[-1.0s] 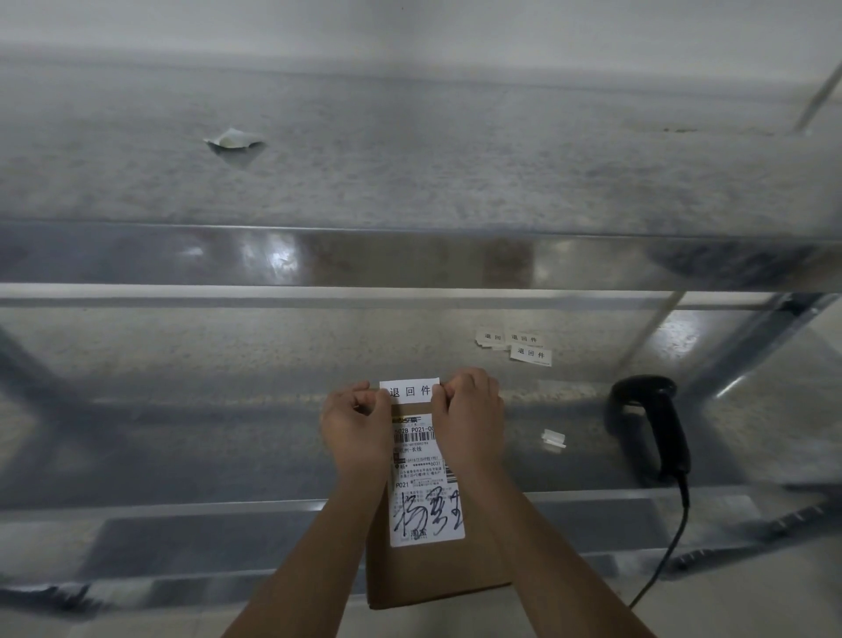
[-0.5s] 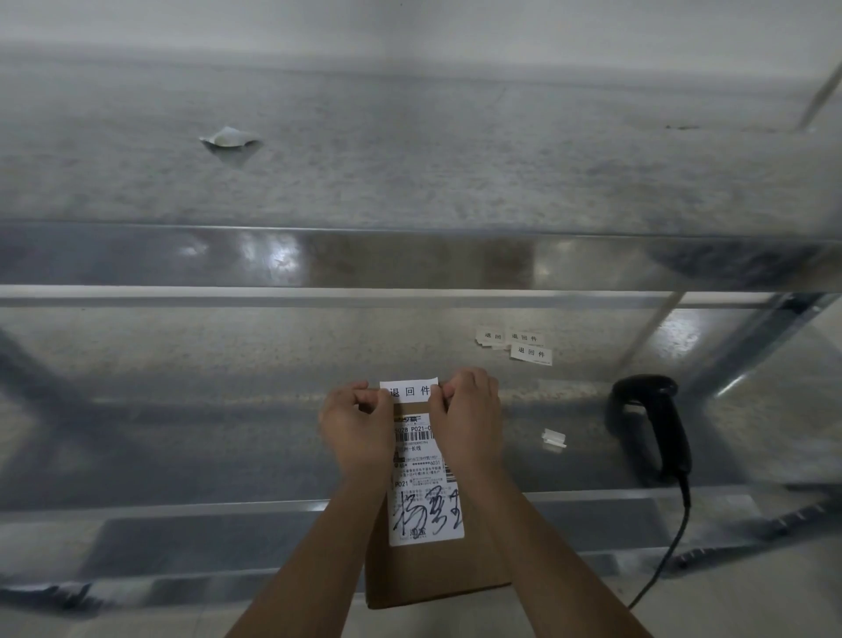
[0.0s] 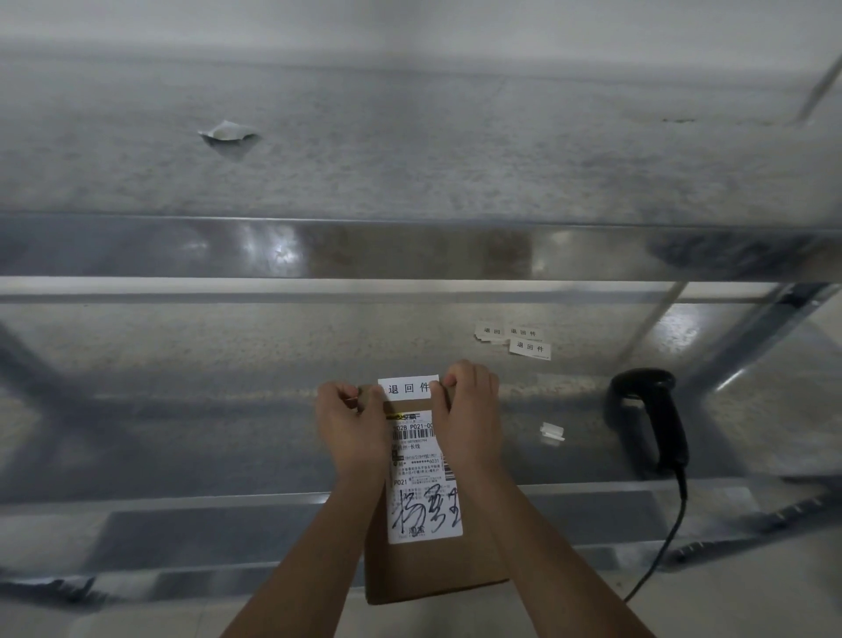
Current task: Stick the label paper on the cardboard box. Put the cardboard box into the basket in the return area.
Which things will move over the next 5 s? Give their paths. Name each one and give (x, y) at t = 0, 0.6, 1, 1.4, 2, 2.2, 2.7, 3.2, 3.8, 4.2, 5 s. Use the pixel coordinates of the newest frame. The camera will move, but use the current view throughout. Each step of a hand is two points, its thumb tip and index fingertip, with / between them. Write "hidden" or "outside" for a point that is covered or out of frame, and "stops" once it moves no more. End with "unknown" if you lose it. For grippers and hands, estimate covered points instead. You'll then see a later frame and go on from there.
small white label paper: (408, 388) (409, 389) (414, 378) (417, 379) (413, 401) (408, 410) (391, 392) outside hidden hidden outside
brown cardboard box: (430, 487) (430, 487) (427, 465) (428, 468) (428, 498) (425, 505) (408, 504) outside hidden hidden outside
left hand: (371, 391)/(360, 395) (381, 385)/(362, 393) (371, 409)/(376, 401) (383, 450)/(394, 427) (411, 525)/(394, 461) (404, 548)/(377, 466) (375, 581)/(350, 465) outside unknown
right hand: (436, 383)/(445, 388) (435, 376)/(450, 387) (449, 371)/(460, 354) (475, 446)/(464, 433) (447, 516)/(461, 443) (449, 531)/(464, 453) (436, 543)/(460, 437) outside/(319, 616) unknown

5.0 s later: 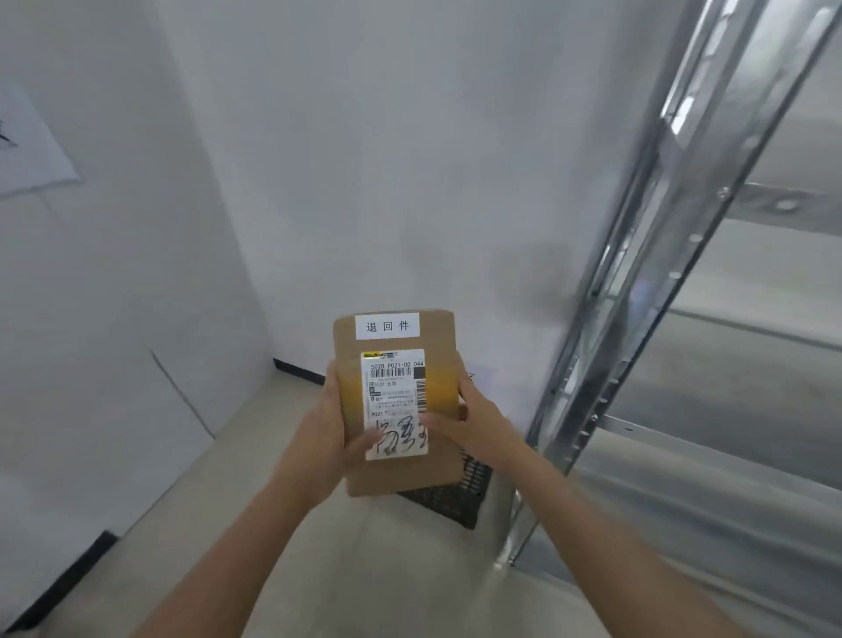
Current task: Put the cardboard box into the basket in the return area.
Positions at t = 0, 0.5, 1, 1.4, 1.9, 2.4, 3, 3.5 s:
small white label paper: (387, 325) (384, 266) (401, 240) (412, 304) (420, 378) (414, 405) (412, 410) (411, 412)
brown cardboard box: (397, 401) (389, 319) (392, 279) (402, 335) (413, 404) (407, 429) (404, 434) (404, 435)
left hand: (390, 427)/(360, 360) (378, 386)/(358, 294) (373, 323)/(378, 254) (379, 373)/(393, 314) (397, 434)/(406, 390) (393, 456)/(402, 416) stops
right hand: (411, 417)/(447, 350) (402, 328)/(430, 291) (387, 331)/(426, 264) (394, 375)/(433, 325) (407, 437)/(436, 396) (404, 459)/(428, 421) (401, 462)/(422, 426) (402, 462)/(423, 428)

